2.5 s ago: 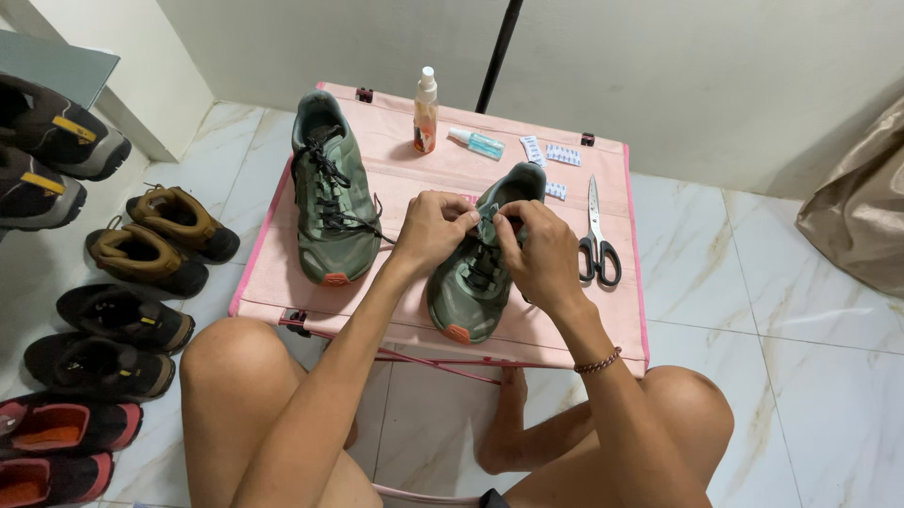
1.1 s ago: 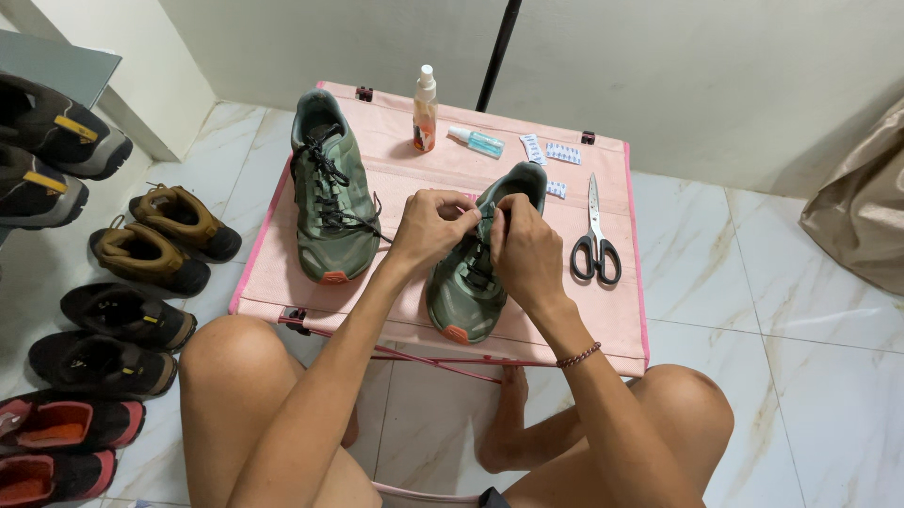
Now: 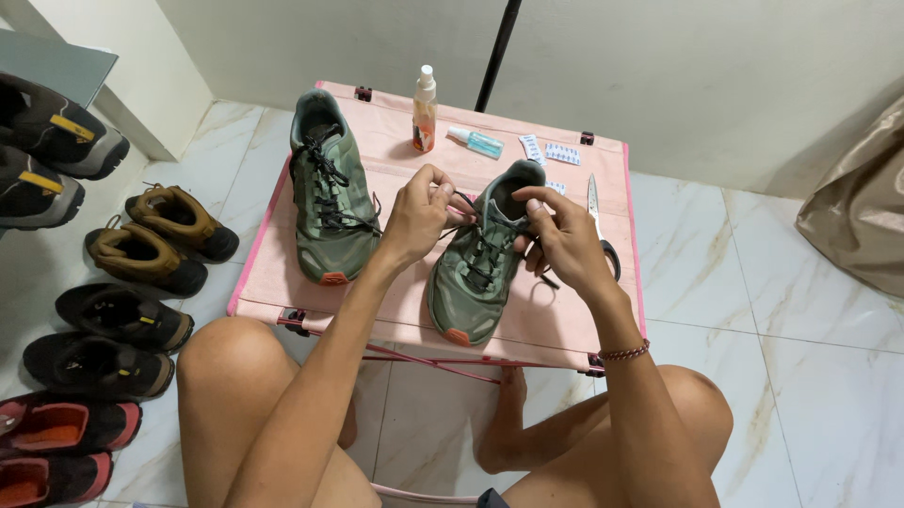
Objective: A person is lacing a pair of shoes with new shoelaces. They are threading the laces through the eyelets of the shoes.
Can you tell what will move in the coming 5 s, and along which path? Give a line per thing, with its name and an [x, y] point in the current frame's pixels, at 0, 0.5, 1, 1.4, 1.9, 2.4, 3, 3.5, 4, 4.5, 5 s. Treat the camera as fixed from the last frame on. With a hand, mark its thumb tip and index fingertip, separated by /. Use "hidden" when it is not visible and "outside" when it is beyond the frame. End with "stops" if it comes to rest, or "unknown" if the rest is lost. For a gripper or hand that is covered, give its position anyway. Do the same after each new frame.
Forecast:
black shoelace: [483, 240] [465, 212] [485, 244] [480, 237] [468, 212] [487, 236] [485, 227] [487, 230] [488, 217] [485, 196] [470, 200]
left hand: [450, 185]/[455, 190] [333, 111]/[346, 111] [452, 186]/[465, 180] [474, 200]/[468, 206] [375, 119]/[369, 140] [488, 207]/[478, 223] [462, 196]/[461, 202] [453, 205]/[454, 213] [477, 202]/[486, 207] [334, 109]/[354, 114] [319, 105]/[348, 119]
right hand: [531, 203]/[513, 199] [522, 212]/[519, 230] [524, 211]/[511, 209] [525, 210]/[510, 221] [526, 212]/[520, 234] [513, 207]/[515, 225] [513, 196]/[513, 202] [514, 195]/[512, 195] [487, 227]/[482, 247] [541, 202]/[531, 219] [519, 218]/[503, 205]

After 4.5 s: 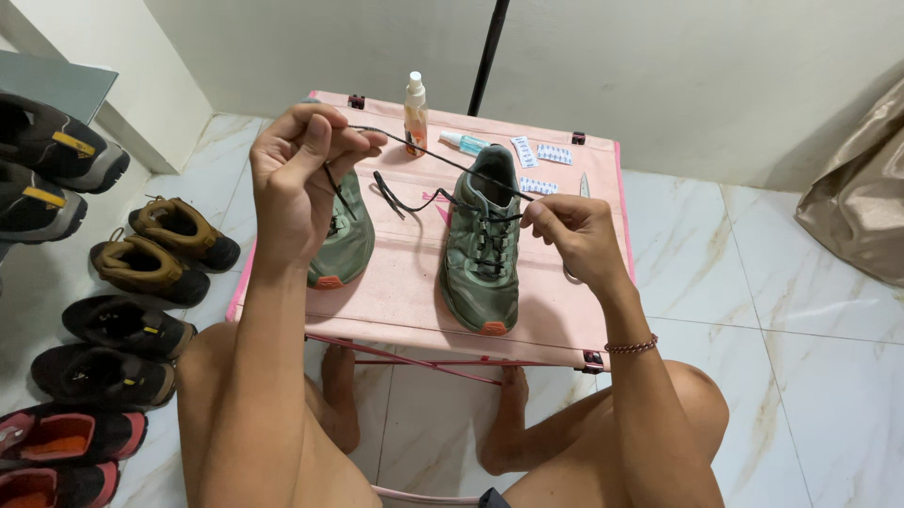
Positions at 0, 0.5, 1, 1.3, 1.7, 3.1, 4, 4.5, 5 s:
black shoelace: [473, 198] [456, 202] [485, 226] [493, 230] [495, 228] [506, 230] stops
left hand: [322, 118]/[341, 122] [306, 115]/[336, 127] [479, 216]/[484, 211] [484, 239]/[489, 233] [498, 206]/[499, 223] [506, 217]/[504, 222] [499, 215]/[501, 219] [502, 216]/[506, 217] [481, 211]/[486, 197]
right hand: [530, 202]/[522, 219] [510, 219]/[494, 206] [500, 208]/[519, 200] [522, 216]/[517, 201] [519, 218]/[514, 203] [520, 218]/[516, 204] [515, 214]/[511, 206] [510, 214]/[512, 209] [561, 202]/[568, 196]

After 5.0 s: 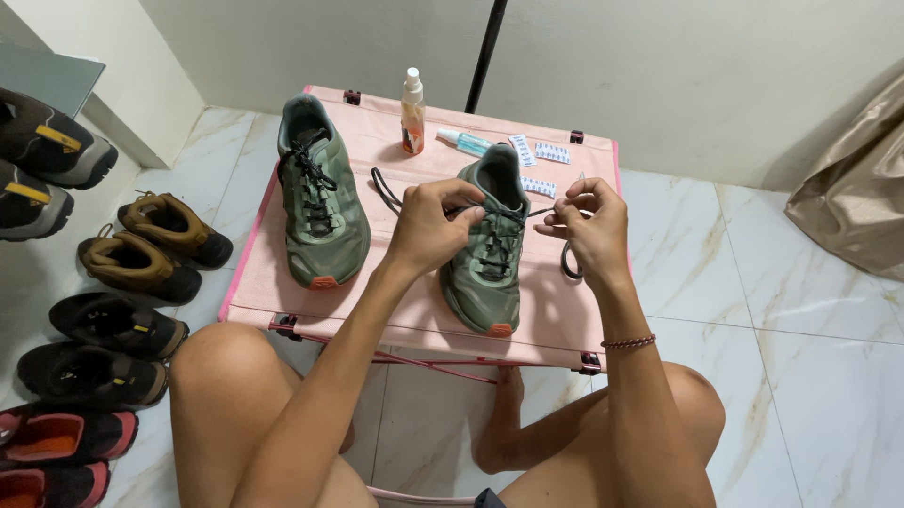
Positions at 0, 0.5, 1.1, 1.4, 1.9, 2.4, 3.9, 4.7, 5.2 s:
left hand: [481, 210]/[486, 195] [437, 165]/[433, 161] [499, 242]/[500, 192] [502, 248]/[491, 214] [489, 238]/[488, 213] [486, 241]/[488, 209] [481, 230]/[489, 214] [488, 221]/[491, 214] [488, 228]/[490, 220]
right hand: [561, 201]/[568, 195] [573, 218]/[570, 215] [550, 233]/[521, 221] [581, 233]/[550, 222] [586, 205]/[583, 193] [548, 215]/[551, 211] [535, 190]/[520, 230] [532, 194]/[536, 207] [518, 210]/[523, 204]

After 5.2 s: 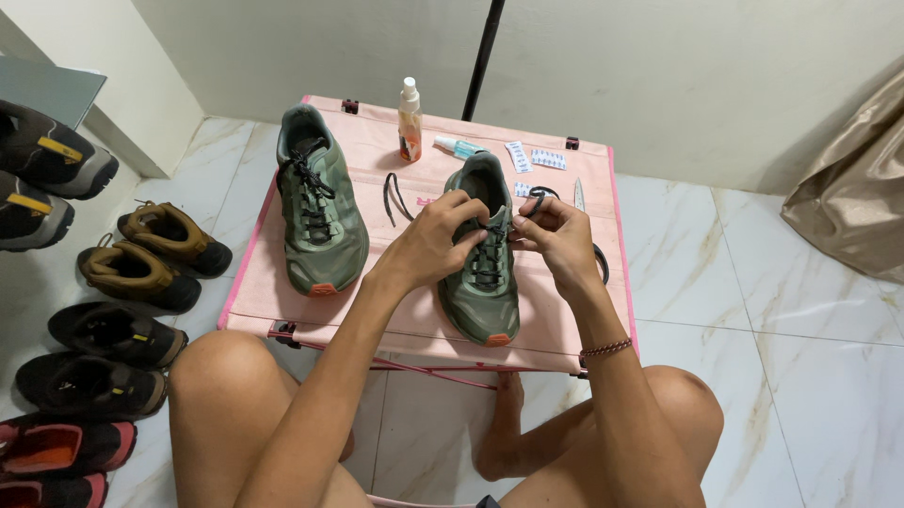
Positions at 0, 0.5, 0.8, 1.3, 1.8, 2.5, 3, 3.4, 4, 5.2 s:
left hand: [484, 235]/[486, 227] [490, 221]/[483, 230] [495, 205]/[486, 217] [496, 204]/[489, 216] [497, 206]/[486, 214] [480, 196]/[480, 205] [465, 188]/[477, 178] [490, 218]/[485, 209] [484, 202]/[482, 207] [440, 219]/[443, 221]
right hand: [514, 218]/[519, 211] [501, 221]/[508, 206] [484, 255]/[501, 203] [485, 237]/[493, 198] [500, 211]/[495, 205] [497, 206]/[490, 205] [491, 213]/[488, 211] [504, 204]/[492, 204] [504, 209]/[495, 197] [526, 210]/[541, 193]

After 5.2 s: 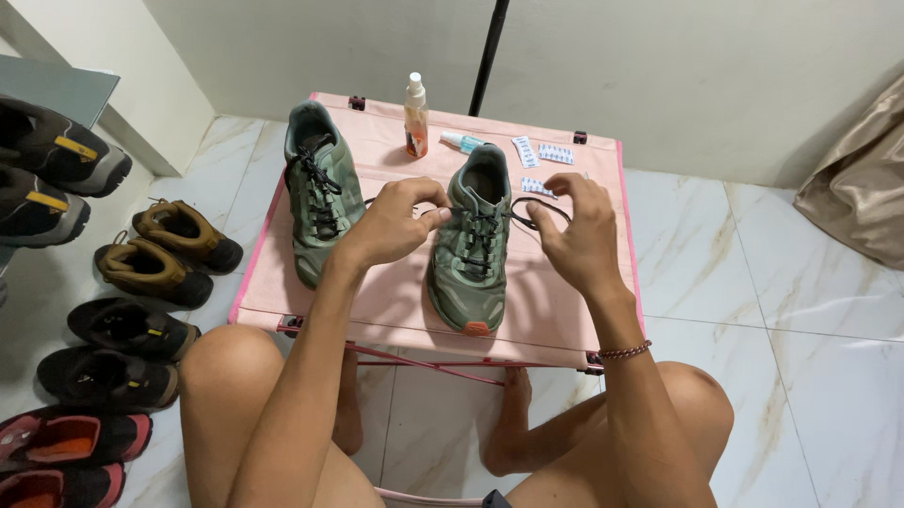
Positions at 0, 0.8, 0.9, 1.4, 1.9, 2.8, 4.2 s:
left hand: [445, 214]/[448, 217] [477, 189]/[478, 198] [486, 204]/[489, 209] [496, 209]/[489, 201] [487, 222]/[492, 193] [492, 227]/[496, 234] [483, 241]/[485, 233]
right hand: [532, 205]/[546, 187] [522, 198]/[511, 203] [519, 203]/[509, 201] [498, 224]/[500, 211] [490, 230]/[500, 217] [497, 221]/[497, 201] [509, 223]/[499, 207]

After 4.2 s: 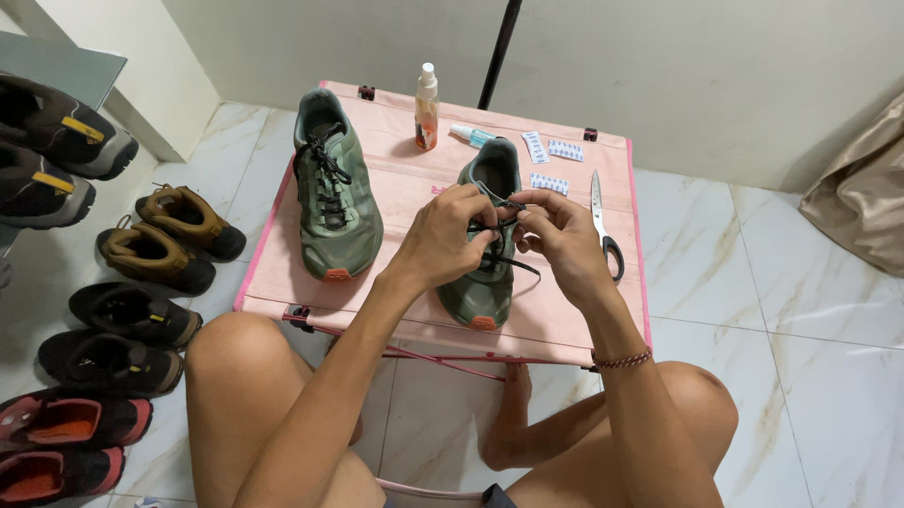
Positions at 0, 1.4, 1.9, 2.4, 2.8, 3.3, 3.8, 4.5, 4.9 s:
left hand: [492, 235]/[494, 227] [486, 224]/[496, 215] [461, 202]/[463, 202] [400, 193]/[394, 200] [487, 222]/[483, 203] [480, 216]/[475, 210] [481, 212]/[481, 214] [483, 192]/[491, 190] [493, 189]/[492, 186]
right hand: [519, 218]/[509, 201] [512, 212]/[507, 209] [575, 198]/[586, 204] [597, 237]/[601, 243] [506, 223]/[512, 203] [507, 217]/[508, 212] [515, 221]/[518, 217] [528, 203]/[520, 220] [515, 201]/[508, 196]

